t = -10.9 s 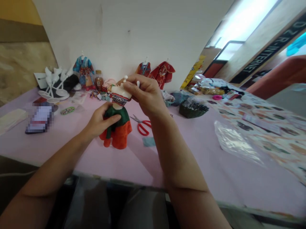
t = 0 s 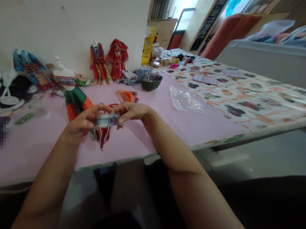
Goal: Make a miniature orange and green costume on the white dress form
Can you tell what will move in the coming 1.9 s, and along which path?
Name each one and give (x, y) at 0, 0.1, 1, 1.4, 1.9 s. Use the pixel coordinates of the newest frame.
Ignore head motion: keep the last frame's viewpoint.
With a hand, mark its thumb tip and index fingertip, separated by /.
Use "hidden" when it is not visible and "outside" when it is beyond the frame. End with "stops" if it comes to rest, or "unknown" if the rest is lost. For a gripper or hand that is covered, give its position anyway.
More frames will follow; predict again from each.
light blue sash with red beaded panels: (105, 127) (105, 126) (108, 119) (111, 118) (111, 124)
left hand: (97, 127)/(111, 111) (98, 127)/(112, 111) (99, 122)/(111, 105) (103, 118)/(112, 106) (115, 120)/(112, 121)
right hand: (119, 123)/(111, 121) (117, 124)/(112, 121) (119, 112)/(118, 111) (119, 110)/(117, 111) (113, 121)/(112, 119)

